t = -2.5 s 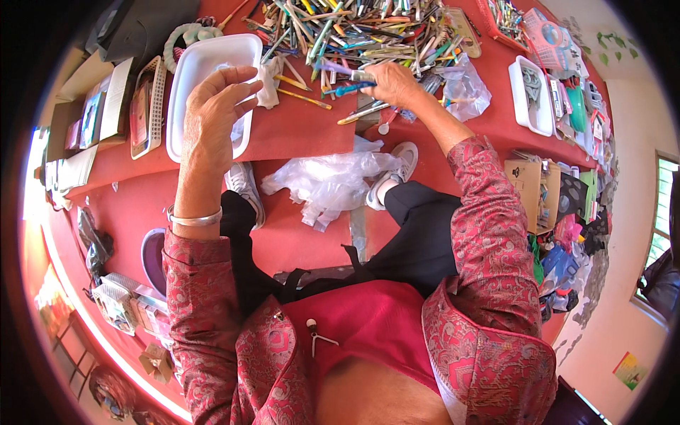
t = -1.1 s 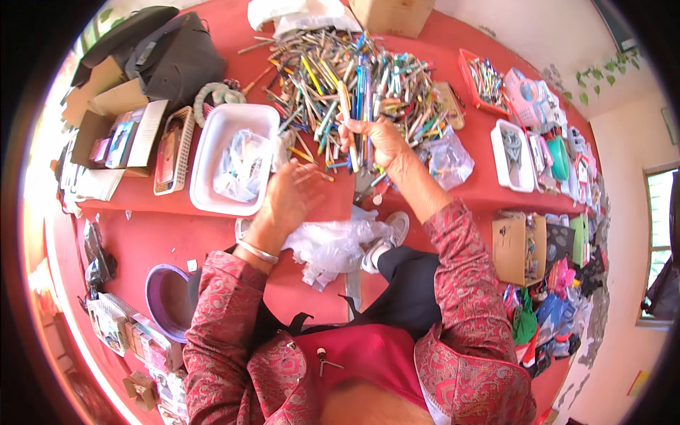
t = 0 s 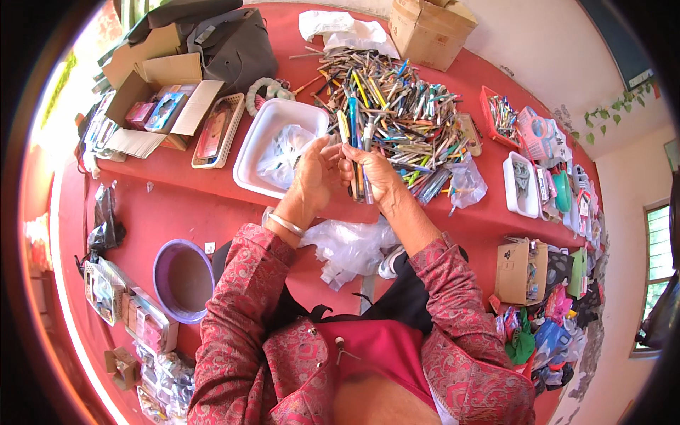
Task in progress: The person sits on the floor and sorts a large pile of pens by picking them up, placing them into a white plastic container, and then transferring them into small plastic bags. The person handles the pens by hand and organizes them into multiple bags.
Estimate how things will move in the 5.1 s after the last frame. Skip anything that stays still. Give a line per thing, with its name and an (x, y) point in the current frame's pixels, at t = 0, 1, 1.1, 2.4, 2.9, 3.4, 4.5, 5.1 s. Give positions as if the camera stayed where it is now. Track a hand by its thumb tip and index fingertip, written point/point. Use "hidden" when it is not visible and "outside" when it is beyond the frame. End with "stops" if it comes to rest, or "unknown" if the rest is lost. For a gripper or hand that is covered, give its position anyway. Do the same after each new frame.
bunch of pens: (356, 149) (336, 169) (331, 166) (329, 196) (296, 170) (293, 149) (286, 153) (279, 150)
left hand: (326, 141)/(345, 152) (351, 154)/(365, 162) (350, 173)/(356, 168) (268, 159)/(265, 167) (264, 165)/(270, 154) (264, 169)/(261, 150) (259, 166)/(241, 146) (258, 166)/(239, 144)
right hand: (345, 147)/(343, 153) (341, 195)/(338, 197) (327, 191)/(332, 192) (315, 202)/(319, 205) (283, 169)/(284, 172) (284, 142)/(287, 140) (299, 139)/(305, 132) (316, 109)/(317, 109)

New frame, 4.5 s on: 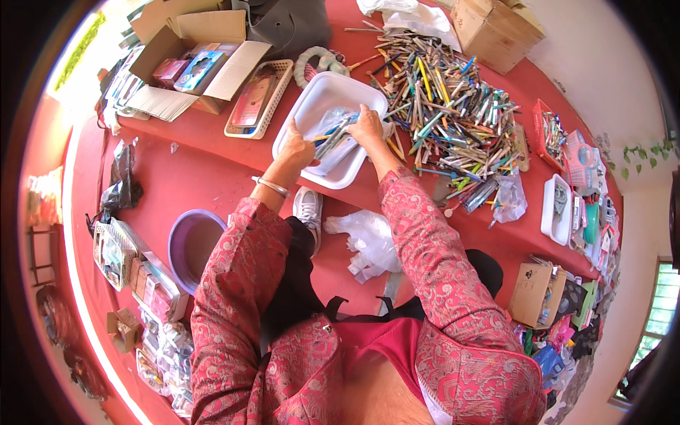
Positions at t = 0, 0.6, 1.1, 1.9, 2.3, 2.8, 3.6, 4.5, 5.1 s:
small clear plastic bag of pens: (334, 140) (338, 133) (339, 136) (327, 139) (330, 132) (376, 124) (450, 193) (452, 198) (488, 208)
left hand: (309, 148)/(290, 120) (308, 146)/(288, 118) (306, 132)/(287, 110) (280, 125)/(263, 113) (268, 133)/(270, 119) (302, 109)/(298, 95) (414, 151)/(408, 147) (434, 167)/(424, 165) (443, 139)/(450, 137)
right hand: (353, 121)/(360, 115) (379, 93)/(379, 93) (360, 103)/(376, 96) (348, 85)/(358, 86) (340, 92)/(337, 96) (421, 67)/(414, 71) (458, 158)/(456, 162) (444, 168)/(441, 138) (460, 156)/(448, 163)

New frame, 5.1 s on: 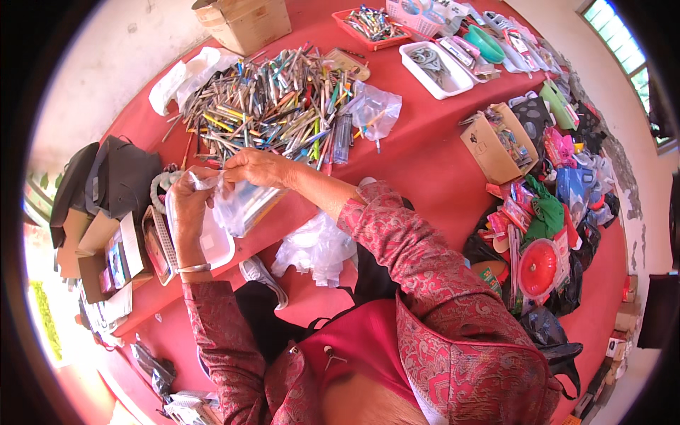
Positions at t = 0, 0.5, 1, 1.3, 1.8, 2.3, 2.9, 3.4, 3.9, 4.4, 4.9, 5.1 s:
small clear plastic bag of pens: (244, 202) (240, 206) (250, 216) (247, 222) (256, 198) (254, 188) (253, 196) (255, 197) (249, 201) (245, 214) (247, 207) (249, 205)
left hand: (212, 181)/(214, 174) (197, 182)/(194, 165) (221, 178)/(218, 168) (214, 173)/(208, 167) (226, 185)/(226, 184) (220, 181)/(223, 169) (231, 181)/(240, 183) (240, 176)/(240, 183) (222, 176)/(232, 187) (229, 181)/(236, 188) stops
right hand: (226, 178)/(231, 189) (237, 140)/(238, 154) (236, 194)/(232, 201) (222, 207)/(227, 214) (222, 182)/(234, 185) (222, 152)/(229, 165) (221, 147)/(225, 164) (222, 158)/(228, 171) (238, 173)/(225, 156) (231, 176)/(228, 174) (239, 173)/(227, 170) (236, 180)/(226, 174)

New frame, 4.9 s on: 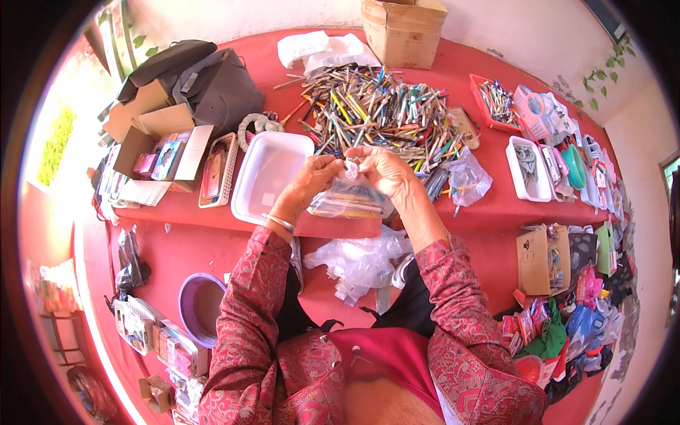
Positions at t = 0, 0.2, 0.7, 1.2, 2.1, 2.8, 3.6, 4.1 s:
left hand: (343, 163)/(344, 175) (344, 165)/(346, 174) (351, 167)/(354, 179) (345, 177)/(345, 186) (352, 176)/(350, 183) (332, 173)/(333, 171) (340, 182)/(338, 170) (331, 192)/(332, 188)
right hand: (358, 165)/(349, 155) (353, 169)/(345, 158) (353, 151)/(354, 156) (350, 160)/(349, 163) (343, 172)/(343, 172) (346, 181)/(345, 182) (341, 186)/(340, 193) (339, 181)/(339, 184)

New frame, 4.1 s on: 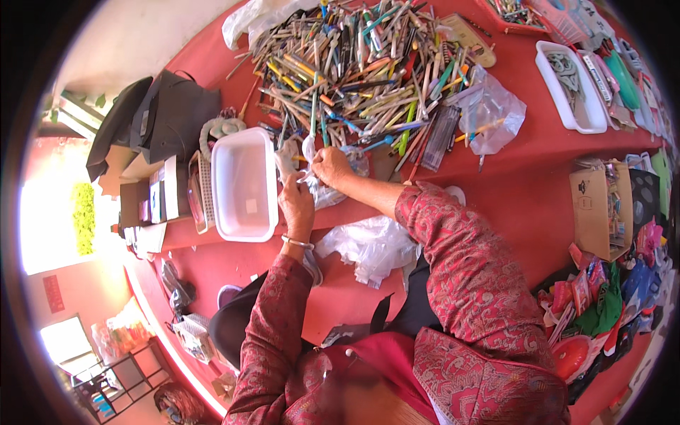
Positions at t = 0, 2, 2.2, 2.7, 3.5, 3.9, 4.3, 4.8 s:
small clear plastic bag of pens: (335, 181) (331, 188) (324, 194) (330, 182) (333, 186) (329, 191) (328, 190) (327, 186)
right hand: (313, 163)/(316, 166) (317, 177)/(319, 169) (308, 186)/(306, 177) (309, 179)/(311, 174) (315, 175)/(310, 173) (315, 175)/(312, 175) (322, 175)/(318, 173) (333, 178)/(329, 176)

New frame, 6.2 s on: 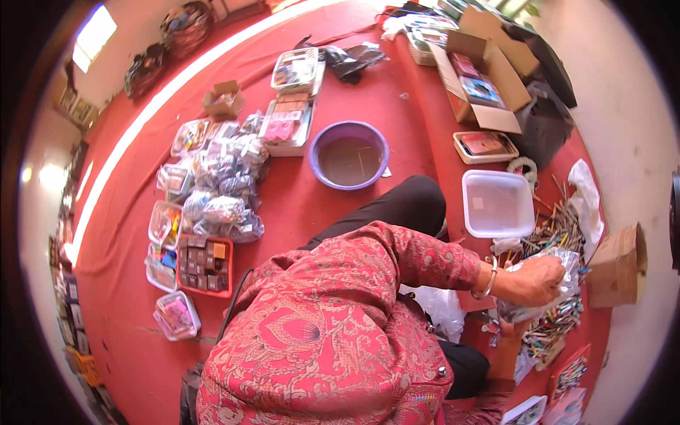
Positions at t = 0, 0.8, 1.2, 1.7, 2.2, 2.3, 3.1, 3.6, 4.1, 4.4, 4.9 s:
small clear plastic bag of pens: (542, 285) (393, 104) (269, 163) (277, 225) (282, 210) (273, 205) (237, 176) (235, 158) hidden hidden hidden
left hand: (549, 295)/(546, 285) (406, 88)/(400, 94) (275, 151)/(273, 150) (288, 219)/(291, 222) (280, 208)/(281, 213) (272, 201)/(274, 208) (230, 168)/(233, 170) (232, 171)/(233, 172) (339, 120)/(352, 116) (397, 410)/(414, 417) (385, 399)/(393, 403)
right hand: (533, 300)/(521, 285) (528, 263)/(511, 249) (505, 274)/(501, 273) (469, 273)/(466, 273) (471, 265)/(468, 264) (470, 264)/(468, 263) (466, 267)/(463, 267) (467, 273)/(464, 273) (465, 268)/(461, 268) (468, 299)/(463, 298) (463, 299)/(457, 302)

